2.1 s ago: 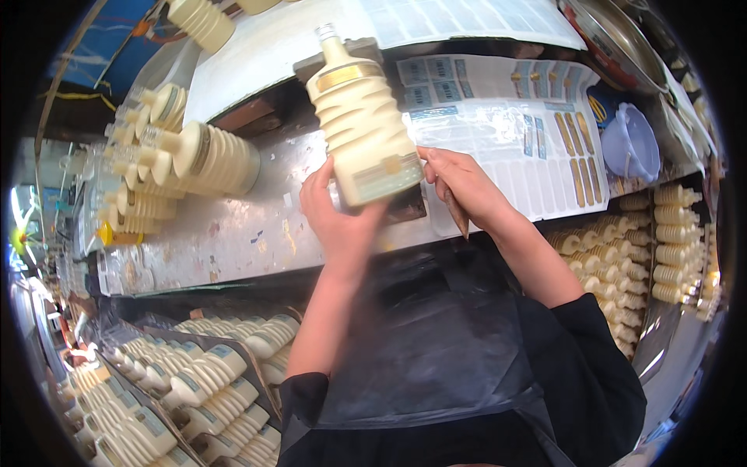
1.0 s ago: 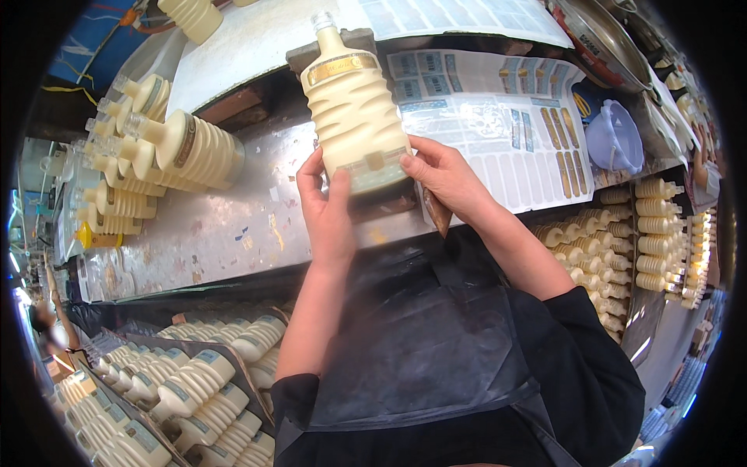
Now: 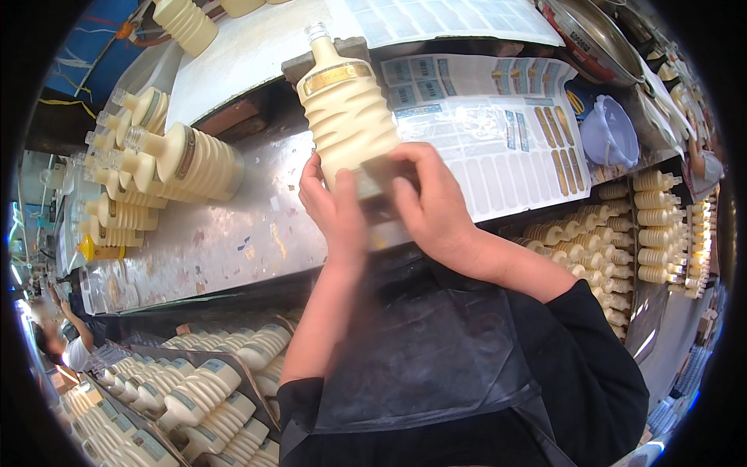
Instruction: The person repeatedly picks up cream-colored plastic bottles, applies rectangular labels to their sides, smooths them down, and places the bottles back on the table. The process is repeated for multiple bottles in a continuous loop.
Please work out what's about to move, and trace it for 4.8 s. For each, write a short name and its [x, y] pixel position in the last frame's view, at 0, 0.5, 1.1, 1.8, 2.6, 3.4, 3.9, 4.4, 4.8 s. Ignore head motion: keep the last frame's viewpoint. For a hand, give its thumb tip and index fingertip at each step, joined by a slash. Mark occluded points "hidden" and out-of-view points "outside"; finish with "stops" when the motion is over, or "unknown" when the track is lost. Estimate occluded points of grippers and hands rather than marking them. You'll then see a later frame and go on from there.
flat brown scraper: [386, 175] [403, 171] [389, 183] [368, 202] [389, 195] [412, 185] [406, 152] [399, 169] [420, 168]
left hand: [335, 171]/[314, 156] [368, 195]/[323, 158] [370, 184]/[333, 153] [375, 183]/[335, 153] [354, 175]/[317, 159] [330, 172]/[316, 158] [332, 178]/[320, 156] [365, 192]/[329, 161] [359, 188]/[335, 159]
right hand: [403, 177]/[399, 150] [422, 168]/[419, 145] [392, 231]/[379, 219] [392, 209]/[371, 198] [393, 184]/[397, 163] [420, 170]/[426, 153] [411, 142]/[412, 122] [419, 181]/[417, 170] [365, 220]/[346, 204]

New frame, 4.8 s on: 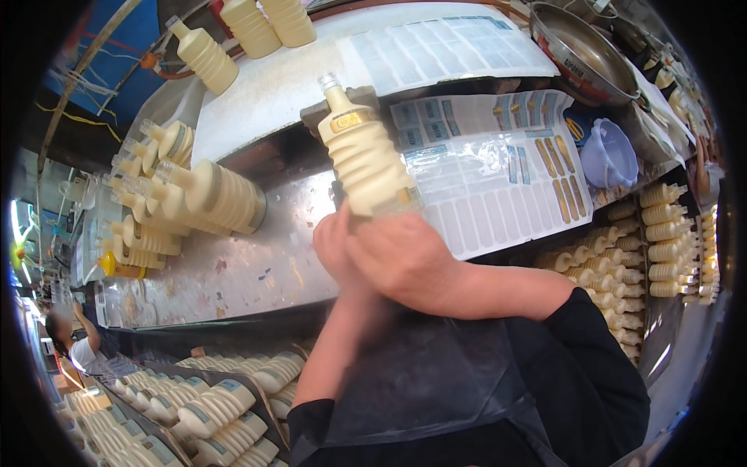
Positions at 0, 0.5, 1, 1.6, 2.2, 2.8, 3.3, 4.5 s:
flat brown scraper: [426, 208] [445, 206] [454, 195] [509, 244] [523, 263] [535, 280] [542, 269] [411, 164]
narrow blue-gray strip label: [512, 165] [512, 165] [512, 165] [512, 165] [501, 210] [511, 222] [522, 231] [354, 133]
left hand: [371, 227]/[349, 200] [407, 219]/[366, 192] [401, 225]/[384, 187] [381, 223]/[356, 182] [372, 224]/[349, 183] [376, 225]/[350, 187] [361, 209]/[320, 177] [325, 138]/[323, 137]
right hand: [376, 256]/[358, 242] [442, 187]/[437, 175] [460, 172]/[441, 165] [509, 205]/[510, 191] [510, 254]/[500, 227] [536, 242]/[536, 240] [540, 235]/[538, 242] [379, 120]/[381, 127]

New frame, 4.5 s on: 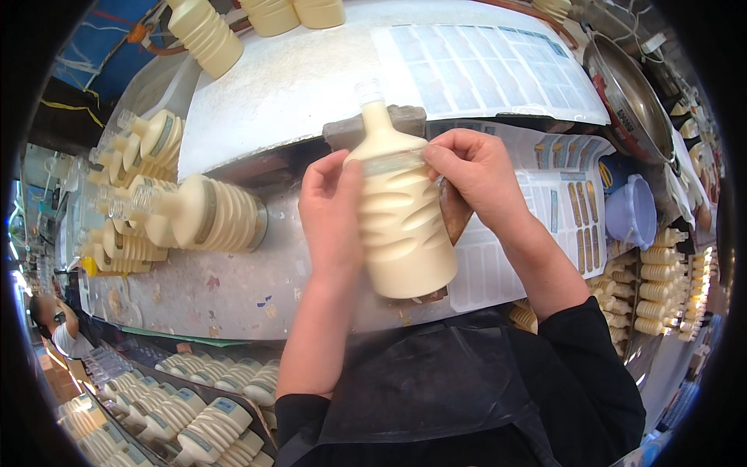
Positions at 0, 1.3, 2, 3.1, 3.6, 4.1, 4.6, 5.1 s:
flat brown scraper: [454, 212] [449, 214] [468, 207] [459, 202] [470, 214] [464, 231] [447, 251] [450, 214]
left hand: [352, 161]/[347, 155] [347, 166]/[344, 157] [394, 190]/[355, 162] [368, 167]/[355, 156] [414, 212]/[360, 176] [397, 215]/[353, 177] [375, 213]/[355, 177] [358, 188]/[326, 157]
right hand: [424, 151]/[424, 159] [412, 153]/[422, 146] [438, 145]/[414, 150] [421, 141]/[417, 139] [443, 161]/[426, 177] [437, 169]/[416, 165] [428, 175]/[414, 170] [415, 151]/[407, 145]

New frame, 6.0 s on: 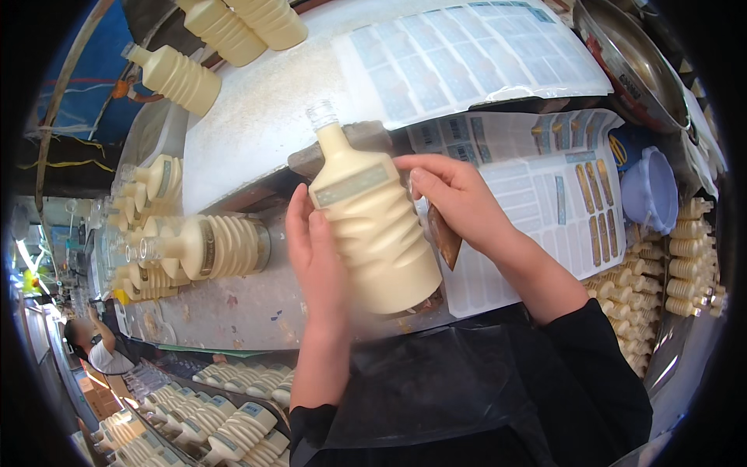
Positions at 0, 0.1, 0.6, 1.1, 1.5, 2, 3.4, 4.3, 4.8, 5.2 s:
cream ribbed bottle: [370, 222] [369, 221] [372, 223] [372, 223] [373, 222] [374, 220] [375, 223] [380, 224] [375, 237] [378, 234]
flat brown scraper: [445, 237] [441, 250] [436, 272] [445, 259] [441, 223] [432, 214] [380, 122] [378, 131] [321, 133] [330, 137]
narrow blue-gray strip label: [351, 186] [350, 186] [346, 189] [350, 187] [361, 182] [363, 183] [360, 185] [366, 184] [346, 190] [345, 190]
left hand: [316, 211]/[303, 186] [324, 215]/[303, 188] [354, 220]/[312, 186] [350, 222]/[328, 189] [327, 203]/[315, 182] [323, 188]/[323, 178] [318, 190]/[321, 177] [335, 189]/[329, 175] [310, 192]/[326, 175] [312, 187]/[327, 173]
right hand: [410, 175]/[392, 161] [410, 184]/[387, 166] [411, 197]/[393, 167] [416, 191]/[394, 167] [399, 161]/[392, 151] [384, 156]/[385, 157] [384, 115]/[387, 78] [388, 123]/[379, 94] [333, 146]/[326, 115] [344, 145]/[341, 118]

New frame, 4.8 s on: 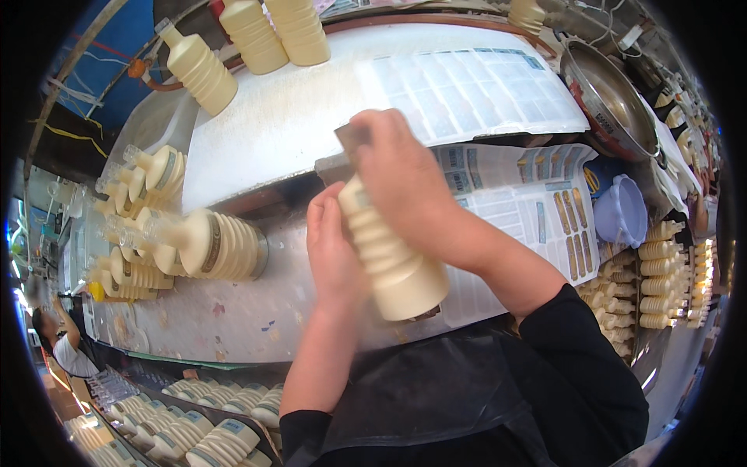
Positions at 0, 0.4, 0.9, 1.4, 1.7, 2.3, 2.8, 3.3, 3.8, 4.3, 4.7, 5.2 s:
cream ribbed bottle: [385, 245] [385, 244] [380, 234] [380, 235] [378, 238] [379, 235] [381, 227] stops
flat brown scraper: [353, 142] [356, 149] [427, 129] [527, 103] [526, 114] [530, 137] [536, 171] [512, 237] [470, 319] [452, 319] [451, 319] [459, 308]
narrow blue-gray strip label: [362, 200] [358, 201] [368, 194] [361, 202] [360, 205] [362, 201] [368, 183] stops
blue rectangular barcode label: hidden hidden hidden hidden hidden [508, 80] [518, 119] [404, 286] [400, 282] stops
left hand: [329, 198]/[343, 185] [330, 194]/[341, 184] [332, 214]/[325, 196] [379, 269]/[329, 226] [377, 273]/[329, 229] [377, 268]/[331, 227] [375, 274]/[332, 245] [381, 288]/[349, 254] [386, 286]/[348, 255] [388, 287]/[348, 256] [387, 287]/[348, 256] [379, 286]/[343, 254]
right hand: [362, 155]/[359, 127] [368, 157]/[367, 134] [441, 130]/[442, 101] [532, 73]/[531, 70] [521, 81]/[520, 83] [524, 100]/[514, 93] [527, 138]/[526, 130] [442, 291]/[421, 285] [442, 284]/[440, 252] [414, 282]/[430, 238] [412, 283]/[429, 239] [419, 267]/[425, 237]

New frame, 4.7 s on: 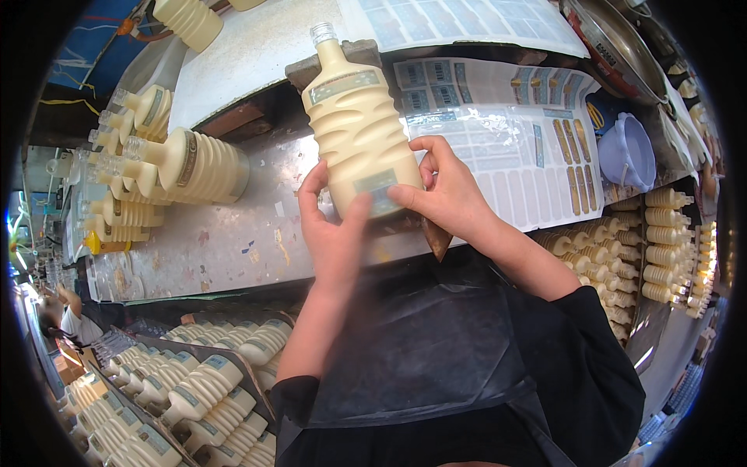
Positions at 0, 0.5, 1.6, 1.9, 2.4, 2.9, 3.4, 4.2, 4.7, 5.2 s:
flat brown scraper: [437, 236] [445, 224] [435, 233] [419, 155] [358, 230] [405, 166] [381, 191] [385, 207] [421, 165] [362, 223]
left hand: [364, 195]/[324, 164] [355, 193]/[320, 162] [367, 197]/[324, 162] [369, 196]/[323, 162] [318, 185]/[327, 161] [356, 176]/[321, 159] [341, 173]/[326, 158] [301, 150]/[313, 134] [327, 56]/[309, 40] [330, 41]/[307, 29]
right hand: [392, 191]/[412, 149] [398, 173]/[408, 147] [389, 183]/[411, 149] [419, 147]/[412, 131] [396, 219]/[380, 211] [416, 164]/[419, 136] [410, 222]/[397, 211] [398, 200]/[401, 179] [428, 173]/[427, 156] [391, 243]/[370, 230]

